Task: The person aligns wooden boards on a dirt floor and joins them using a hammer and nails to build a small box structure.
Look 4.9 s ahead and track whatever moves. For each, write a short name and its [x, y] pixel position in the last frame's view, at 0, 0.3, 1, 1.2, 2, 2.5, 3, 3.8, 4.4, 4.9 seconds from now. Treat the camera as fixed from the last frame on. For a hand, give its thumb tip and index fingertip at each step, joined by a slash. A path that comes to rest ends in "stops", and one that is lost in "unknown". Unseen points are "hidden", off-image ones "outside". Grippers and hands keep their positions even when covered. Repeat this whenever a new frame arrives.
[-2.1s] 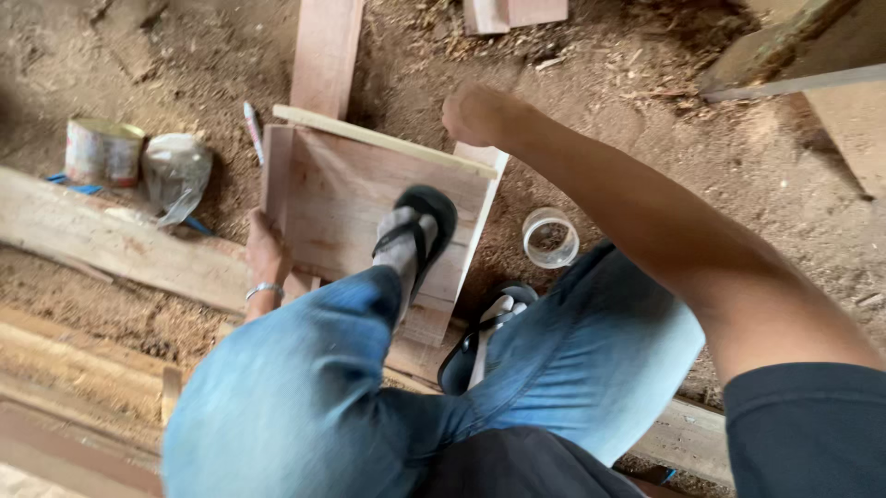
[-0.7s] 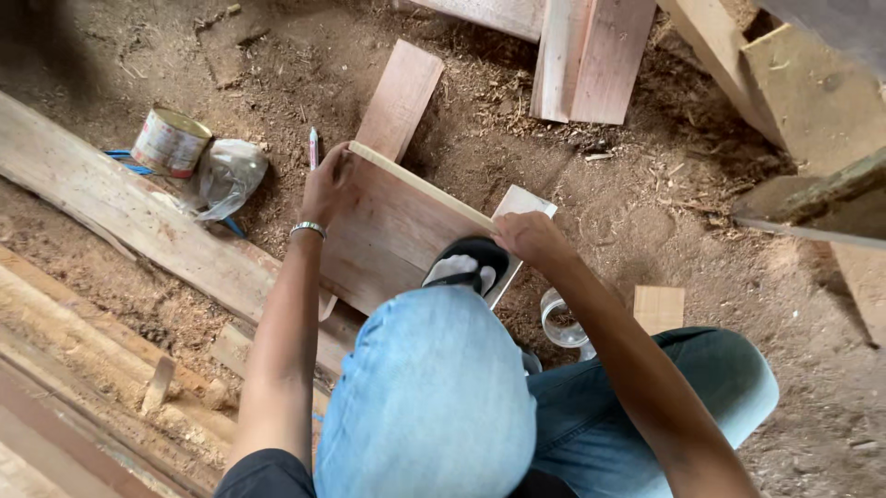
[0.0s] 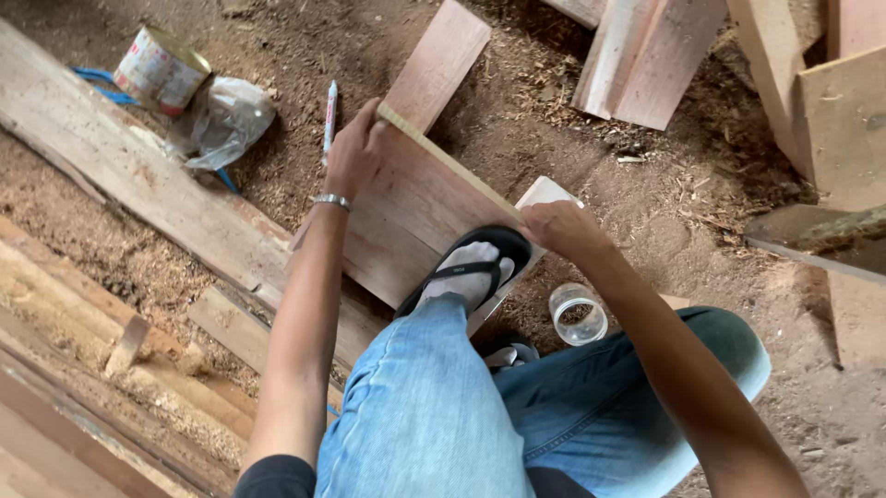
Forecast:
claw hammer with orange and black grip: hidden hidden hidden hidden [677, 397] [677, 397] [677, 397] [594, 426] [767, 364] [798, 345]
partly built wooden box: [419, 214] [423, 224] [463, 235] [460, 227] stops
small metal nail: hidden hidden hidden hidden [624, 224] [619, 217] [662, 223] [640, 221] [615, 243] [621, 244]
left hand: [382, 119]/[376, 91] [527, 203]/[531, 183] [580, 238]/[587, 222] [580, 239]/[586, 223] [584, 253]/[589, 228] [635, 215]/[629, 214] [656, 223]/[656, 220] [636, 223]/[633, 222] [617, 239]/[610, 236] [621, 241]/[614, 239]
right hand: [518, 226]/[532, 223] [537, 230]/[543, 229] [653, 239]/[638, 226] [655, 234]/[647, 219] [631, 227]/[614, 238] [629, 217]/[618, 232] [670, 288]/[668, 318] [579, 412]/[580, 421] [726, 361]/[719, 371] [708, 282]/[702, 302]

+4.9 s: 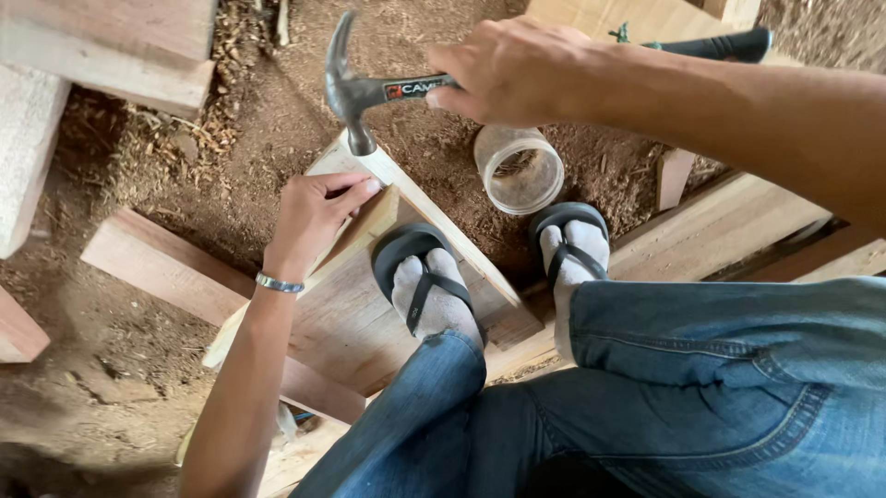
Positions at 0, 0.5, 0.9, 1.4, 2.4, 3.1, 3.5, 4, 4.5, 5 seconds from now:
claw hammer with orange and black grip: [540, 69] [577, 71] [543, 76] [485, 80] [448, 65] [453, 46] [452, 65] [442, 54] [345, 82] [397, 80]
left hand: [371, 187]/[372, 184] [373, 186]/[371, 183] [370, 190]/[367, 187] [367, 195]/[365, 191] [369, 200]/[364, 193] [368, 199]/[366, 193] [368, 200]/[366, 192] [344, 195]/[346, 204] [350, 254]/[307, 239] [346, 241]/[318, 244]
right hand: [436, 91]/[473, 89] [446, 98]/[470, 82] [438, 103]/[464, 89] [410, 106]/[432, 111] [376, 107]/[407, 99] [383, 104]/[410, 95] [382, 103]/[417, 98] [377, 79]/[409, 81] [384, 57]/[414, 56] [381, 69]/[413, 70]

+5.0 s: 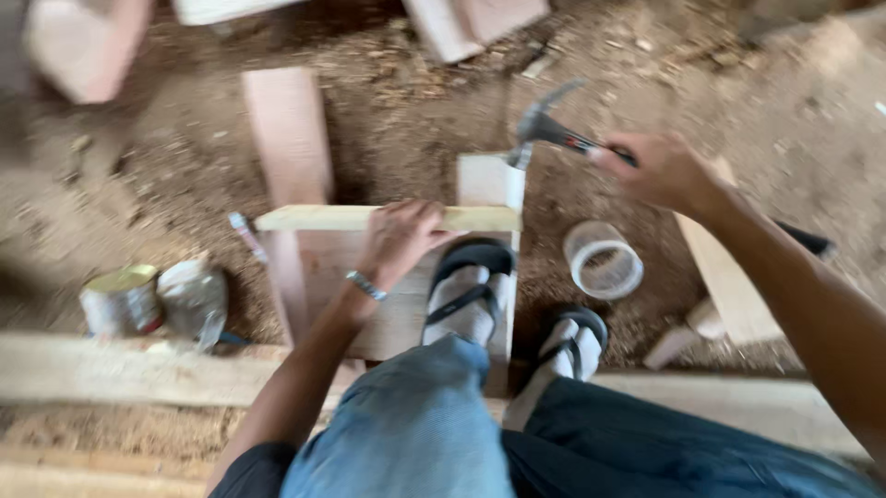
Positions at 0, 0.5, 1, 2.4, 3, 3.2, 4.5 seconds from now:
claw hammer with orange and black grip: [664, 177] [663, 173] [664, 173] [687, 161] [684, 171] [669, 176] [678, 176]
right hand: [599, 157]/[608, 172] [582, 158]/[592, 165] [584, 161]/[588, 165] [586, 164]/[603, 173] [590, 167]/[598, 173] stops

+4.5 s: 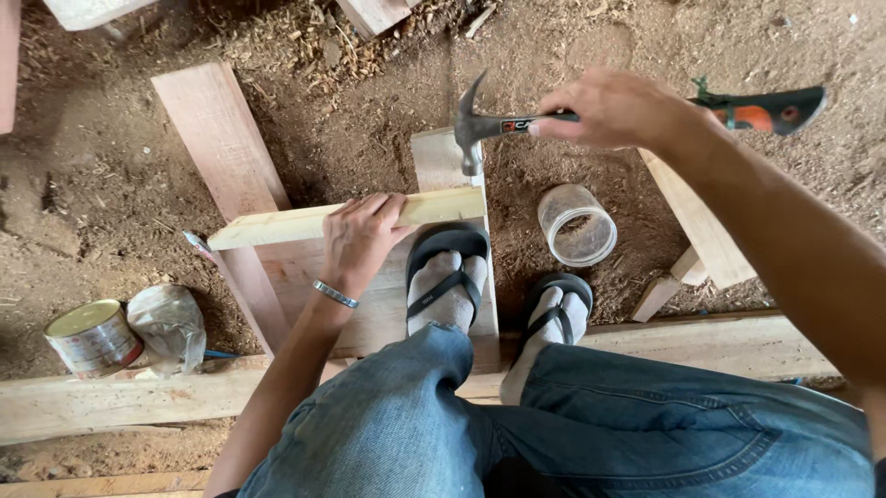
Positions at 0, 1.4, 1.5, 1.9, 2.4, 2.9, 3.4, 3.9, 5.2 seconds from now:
left hand: [414, 225]/[400, 205] [463, 213]/[448, 178] [454, 233]/[442, 188] [438, 221]/[432, 198] [440, 223]/[433, 199] [438, 220]/[431, 201] [431, 220]/[429, 197] [431, 220]/[430, 194] [435, 221]/[436, 193]
right hand: [541, 124]/[551, 123] [510, 152]/[510, 154] [486, 163]/[482, 162] [471, 176]/[481, 172] [478, 174]/[481, 182] [474, 175]/[475, 182] [573, 113]/[603, 75] [589, 113]/[608, 120] [526, 126]/[562, 130]

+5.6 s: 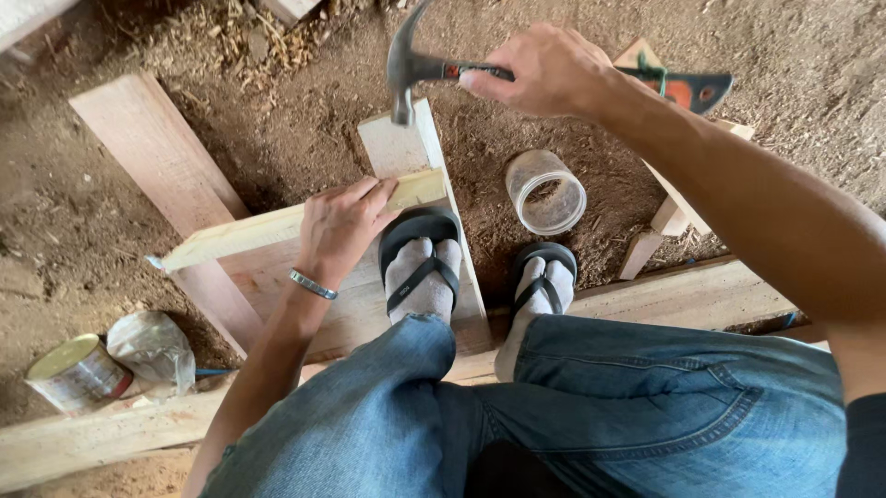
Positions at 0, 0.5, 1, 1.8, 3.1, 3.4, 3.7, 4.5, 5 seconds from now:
claw hammer with orange and black grip: [561, 79] [570, 75] [567, 69] [572, 85] [563, 81] [563, 64] [561, 48] [572, 76] [596, 63]
right hand: [473, 87]/[513, 97] [474, 98]/[519, 103] [480, 99]/[510, 92] [478, 106]/[507, 102] [480, 79]/[505, 86] [481, 82]/[509, 85] [478, 58]/[501, 64] [490, 86]/[525, 87] [495, 97]/[524, 89]

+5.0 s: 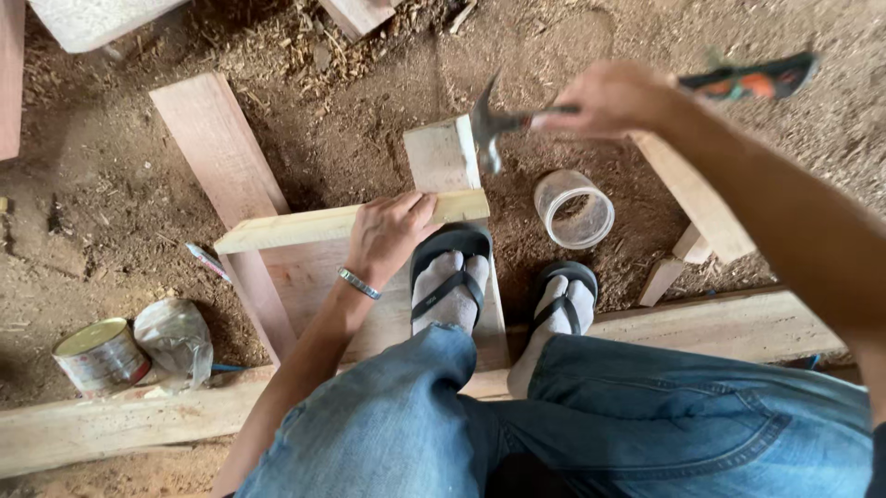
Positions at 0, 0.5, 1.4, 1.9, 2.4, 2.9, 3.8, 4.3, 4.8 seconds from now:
claw hammer with orange and black grip: [637, 100] [611, 116] [642, 137] [637, 110] [613, 142] [624, 157] [603, 123] [630, 141] [640, 152]
partly built wooden box: [365, 282] [364, 279] [372, 271] [374, 275] [369, 274] [366, 271] [360, 297] [367, 308] [360, 287]
left hand: [439, 216]/[432, 196] [438, 217]/[431, 197] [477, 199]/[466, 186] [468, 172]/[472, 182] [442, 231]/[430, 191] [430, 215]/[425, 194] [422, 229]/[402, 184] [433, 219]/[416, 227] [501, 291]/[452, 236]
right hand: [539, 123]/[565, 118] [531, 116]/[572, 129] [557, 136]/[598, 148] [560, 128]/[586, 119] [555, 129]/[564, 142] [556, 132]/[565, 159] [568, 119]/[585, 120] [597, 138]/[603, 133] [612, 135]/[610, 135]

